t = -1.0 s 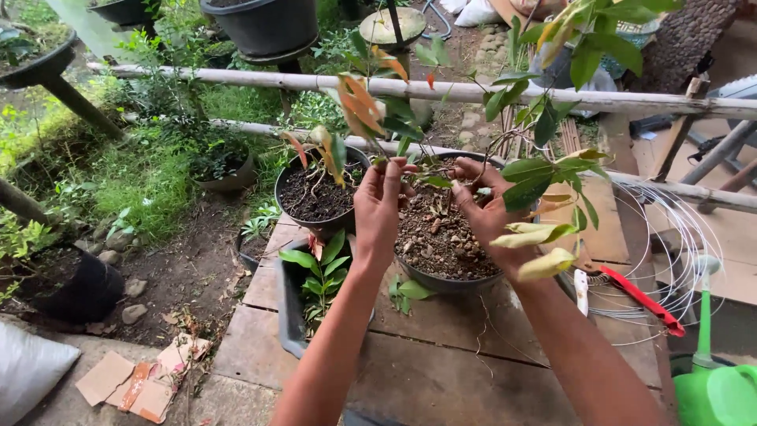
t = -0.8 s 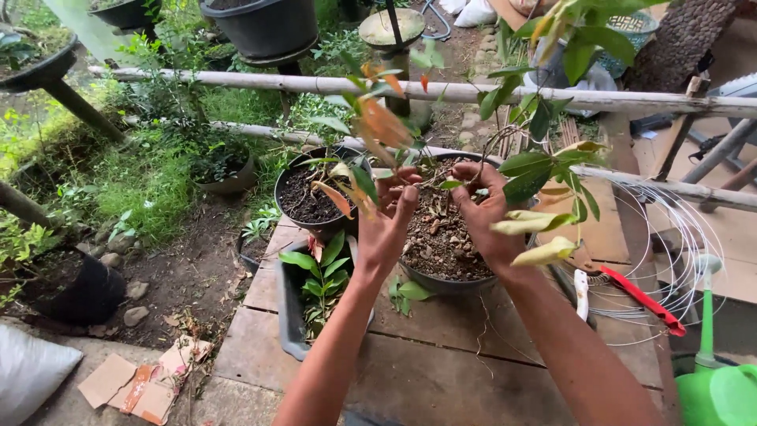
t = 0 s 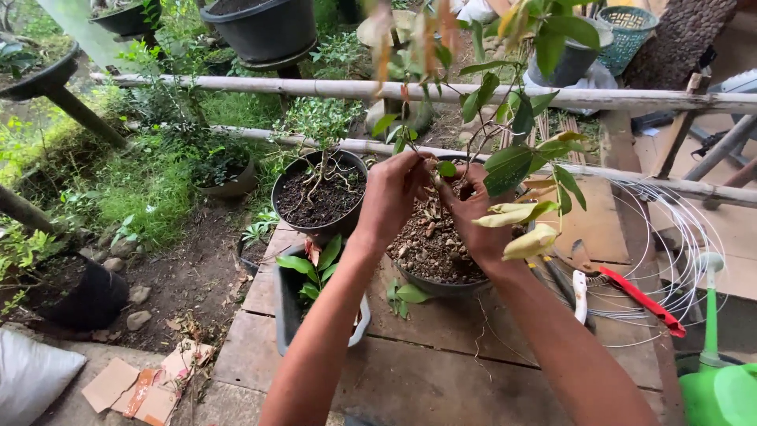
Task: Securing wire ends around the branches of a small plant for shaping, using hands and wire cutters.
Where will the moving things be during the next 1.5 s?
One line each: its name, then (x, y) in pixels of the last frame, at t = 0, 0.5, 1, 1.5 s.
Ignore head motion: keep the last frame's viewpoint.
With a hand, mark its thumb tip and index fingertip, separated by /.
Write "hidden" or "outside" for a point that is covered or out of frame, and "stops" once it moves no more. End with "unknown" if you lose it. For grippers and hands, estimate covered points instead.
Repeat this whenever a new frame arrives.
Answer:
right hand: (430, 182)/(437, 175) (432, 174)/(437, 169) (442, 181)/(459, 159) (458, 187)/(462, 161)

